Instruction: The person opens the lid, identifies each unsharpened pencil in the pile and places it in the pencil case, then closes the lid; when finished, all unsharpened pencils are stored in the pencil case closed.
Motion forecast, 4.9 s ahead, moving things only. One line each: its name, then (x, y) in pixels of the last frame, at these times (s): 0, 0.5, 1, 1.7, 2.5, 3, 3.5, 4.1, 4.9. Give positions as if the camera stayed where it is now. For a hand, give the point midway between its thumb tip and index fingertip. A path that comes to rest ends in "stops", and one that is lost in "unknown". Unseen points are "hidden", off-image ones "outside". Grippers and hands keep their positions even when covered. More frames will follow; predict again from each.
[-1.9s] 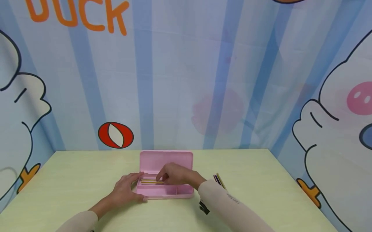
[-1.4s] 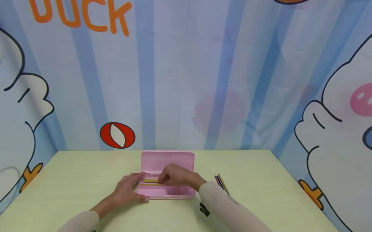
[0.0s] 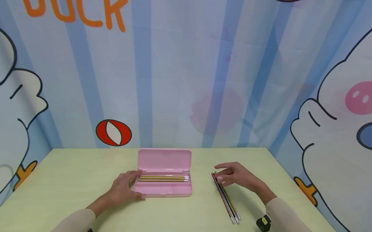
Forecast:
yellow striped pencil: (228, 196) (228, 196) (227, 196) (231, 193) (233, 189) (232, 182) (217, 176) (193, 171) (168, 174)
right hand: (214, 167) (221, 178) (220, 181) (222, 181) (224, 180) (223, 177) (208, 168) (187, 165) (168, 169)

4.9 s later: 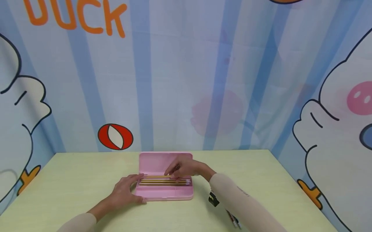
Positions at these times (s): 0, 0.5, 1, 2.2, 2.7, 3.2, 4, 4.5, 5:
yellow striped pencil: (169, 177) (167, 182) (166, 184) stops
right hand: (169, 172) (165, 176) (164, 178) (181, 168) (196, 170) (208, 173) (216, 182) (217, 184) (218, 186)

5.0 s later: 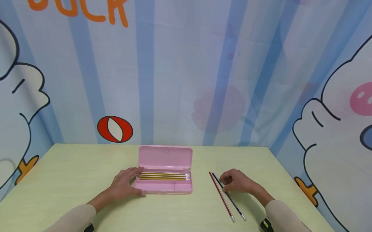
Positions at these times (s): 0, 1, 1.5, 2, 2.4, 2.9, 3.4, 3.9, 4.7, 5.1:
dark blue pencil: (229, 197) (233, 193) (233, 191) (230, 190) (226, 187) (214, 180) (201, 174) (186, 172) (172, 172) (167, 172)
right hand: (217, 181) (220, 178) (220, 177) (215, 173) (211, 171) (200, 168) (187, 165) (174, 165) (164, 167) (162, 167)

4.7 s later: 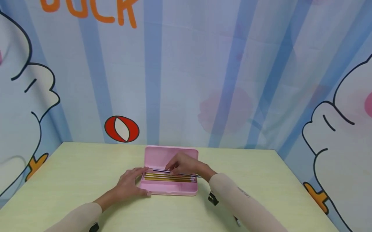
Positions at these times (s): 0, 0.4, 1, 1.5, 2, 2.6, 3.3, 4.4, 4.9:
dark blue pencil: (177, 173) (173, 173) (170, 175) stops
right hand: (169, 168) (167, 168) (161, 169) (161, 169) (162, 168) (178, 164) (200, 168) (215, 181) (216, 183)

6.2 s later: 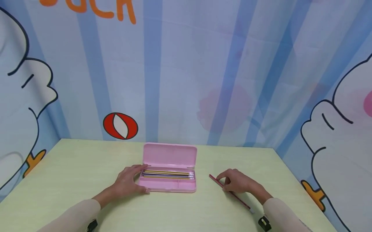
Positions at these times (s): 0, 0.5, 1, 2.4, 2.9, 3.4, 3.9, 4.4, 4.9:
red striped pencil: (231, 194) (232, 192) (227, 189) (191, 171) (180, 170) (171, 171) (169, 172) (168, 173) (167, 177)
right hand: (216, 179) (216, 178) (212, 175) (178, 162) (170, 162) (164, 164) (161, 166) (160, 167) (167, 164)

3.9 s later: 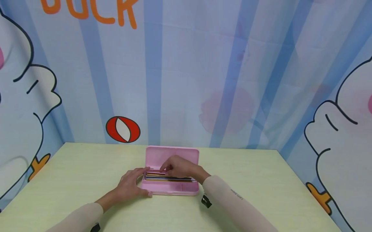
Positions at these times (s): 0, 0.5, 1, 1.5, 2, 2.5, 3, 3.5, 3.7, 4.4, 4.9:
pink pencil case: (171, 171) (171, 171) (171, 171) (171, 171) (171, 171) (171, 171) (171, 171) (171, 171) (171, 172) (169, 180) (169, 181)
left hand: (154, 175) (154, 175) (154, 175) (154, 174) (149, 167) (141, 163) (154, 164) (155, 165) (154, 164) (154, 168) (159, 172)
right hand: (164, 169) (163, 170) (169, 167) (182, 164) (201, 158) (208, 154) (195, 151) (191, 151) (192, 152) (187, 167) (186, 177)

